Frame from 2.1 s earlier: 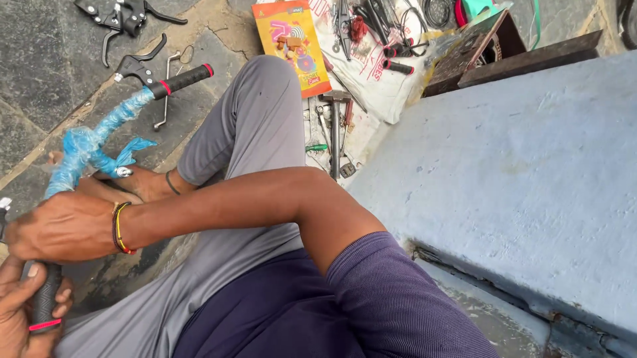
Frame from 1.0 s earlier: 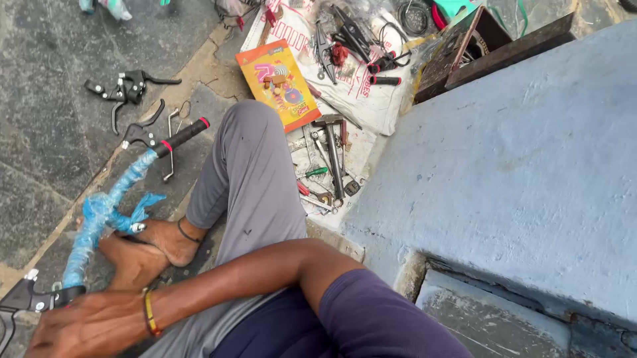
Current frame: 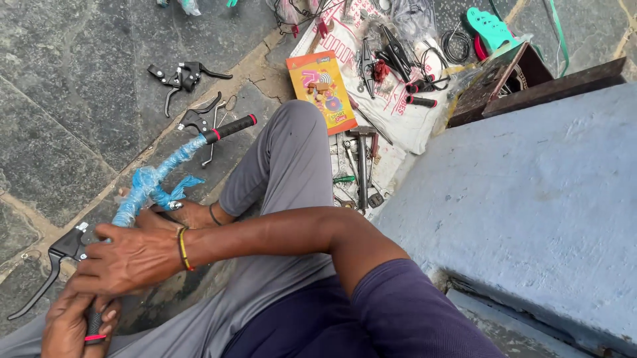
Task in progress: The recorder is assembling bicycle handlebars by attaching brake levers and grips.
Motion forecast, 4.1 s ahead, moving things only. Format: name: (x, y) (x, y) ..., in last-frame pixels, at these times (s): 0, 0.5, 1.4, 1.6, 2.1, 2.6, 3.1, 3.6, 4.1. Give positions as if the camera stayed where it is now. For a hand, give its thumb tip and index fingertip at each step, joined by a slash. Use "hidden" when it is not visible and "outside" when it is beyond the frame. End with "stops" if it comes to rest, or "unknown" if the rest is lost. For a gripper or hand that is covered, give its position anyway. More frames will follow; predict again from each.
blue-wrapped handlebar with black grips and brake levers: (145, 182) (164, 194) (143, 181) (146, 182) (147, 184) (143, 181) (133, 197) stops
small metal Allen key: hidden hidden (138, 256) (129, 272) hidden hidden hidden hidden hidden
left hand: (91, 284)/(98, 272) (108, 277)/(114, 255) (100, 277)/(105, 252) (98, 282)/(104, 256) (107, 273)/(104, 249) (118, 266)/(116, 241) stops
right hand: (97, 289)/(86, 279) (125, 245)/(87, 225) (155, 256)/(110, 237) (143, 287)/(101, 258) (79, 238)/(60, 226) (146, 225)/(131, 218) (135, 236)/(136, 231) (140, 242)/(132, 235) (143, 234)/(130, 230)

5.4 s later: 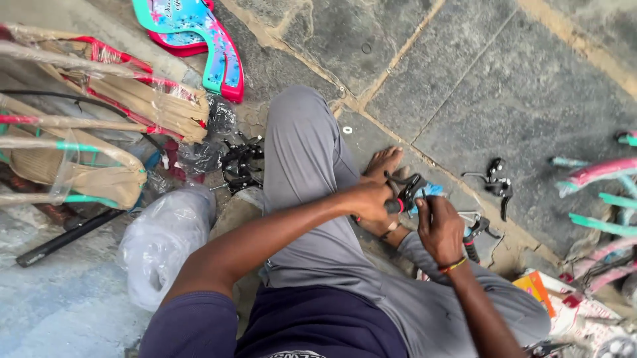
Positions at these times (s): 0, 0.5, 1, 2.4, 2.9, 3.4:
blue-wrapped handlebar with black grips and brake levers: (426, 194) (374, 13) (211, 4) hidden hidden hidden
left hand: (393, 208)/(405, 174) (342, 69)/(346, 73) (222, 32)/(218, 36) unknown
right hand: (420, 201)/(428, 204) (509, 272)/(506, 269) (470, 295)/(470, 290) (494, 279)/(503, 284) (506, 280)/(507, 285) outside

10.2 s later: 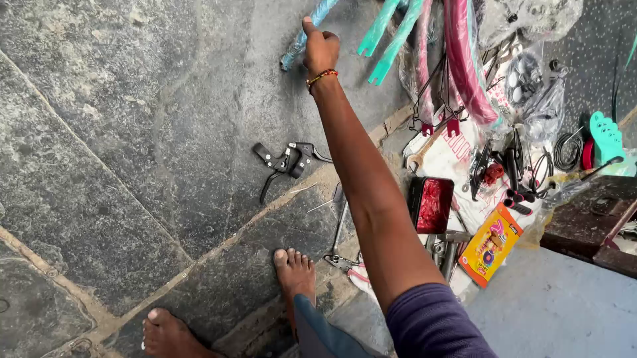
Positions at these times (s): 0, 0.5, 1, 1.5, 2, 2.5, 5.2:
blue-wrapped bare handlebar: (320, 14) (400, 20) (463, 98) hidden outside outside outside
right hand: (309, 20)/(313, 35) (362, 79)/(357, 100) (462, 265)/(453, 282) outside unknown

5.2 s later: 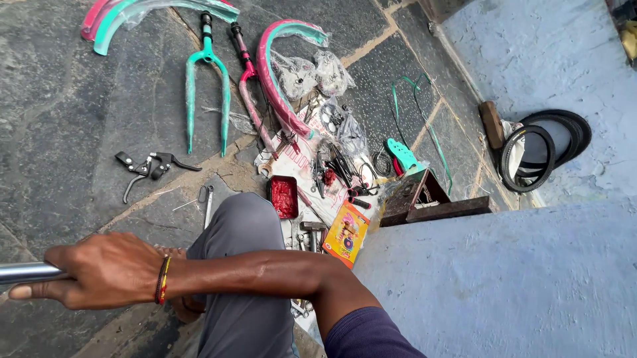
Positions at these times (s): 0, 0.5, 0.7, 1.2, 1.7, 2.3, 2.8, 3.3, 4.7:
blue-wrapped bare handlebar: (25, 271) outside outside outside outside outside (70, 157) (63, 180) (48, 207)
right hand: (26, 302)/(55, 286) (77, 292)/(119, 285) (116, 248)/(151, 247) (64, 225)/(110, 225) (31, 246)/(85, 224) outside (70, 184)/(51, 157) (98, 205)/(56, 168) (72, 227)/(29, 191)

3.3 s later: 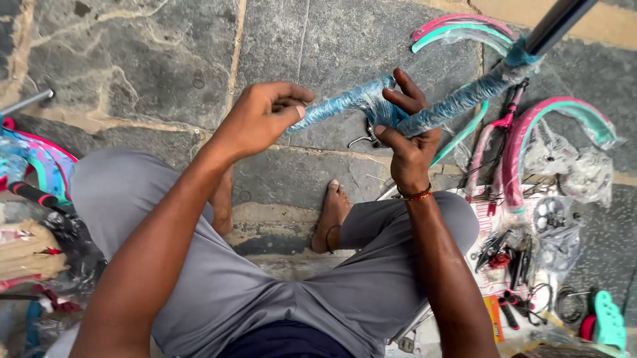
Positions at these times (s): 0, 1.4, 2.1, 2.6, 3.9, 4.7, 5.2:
blue-wrapped bare handlebar: (383, 104) (355, 113) (340, 123) (353, 138) (361, 100) (389, 101) (392, 100)
strip of clear plastic wrap: hidden hidden (325, 130) (305, 130) (318, 103) (327, 144) (319, 149)
left hand: (302, 108)/(309, 97) (330, 123)/(337, 112) (323, 131)/(317, 128) (276, 116)/(277, 117) (307, 105)/(311, 126) (297, 194)/(322, 186) (295, 152)/(307, 129)
right hand: (380, 134)/(388, 94) (352, 136)/(357, 97) (333, 135)/(338, 101) (363, 148)/(366, 117) (376, 101)/(381, 89) (409, 95)/(408, 90) (409, 98)/(406, 94)

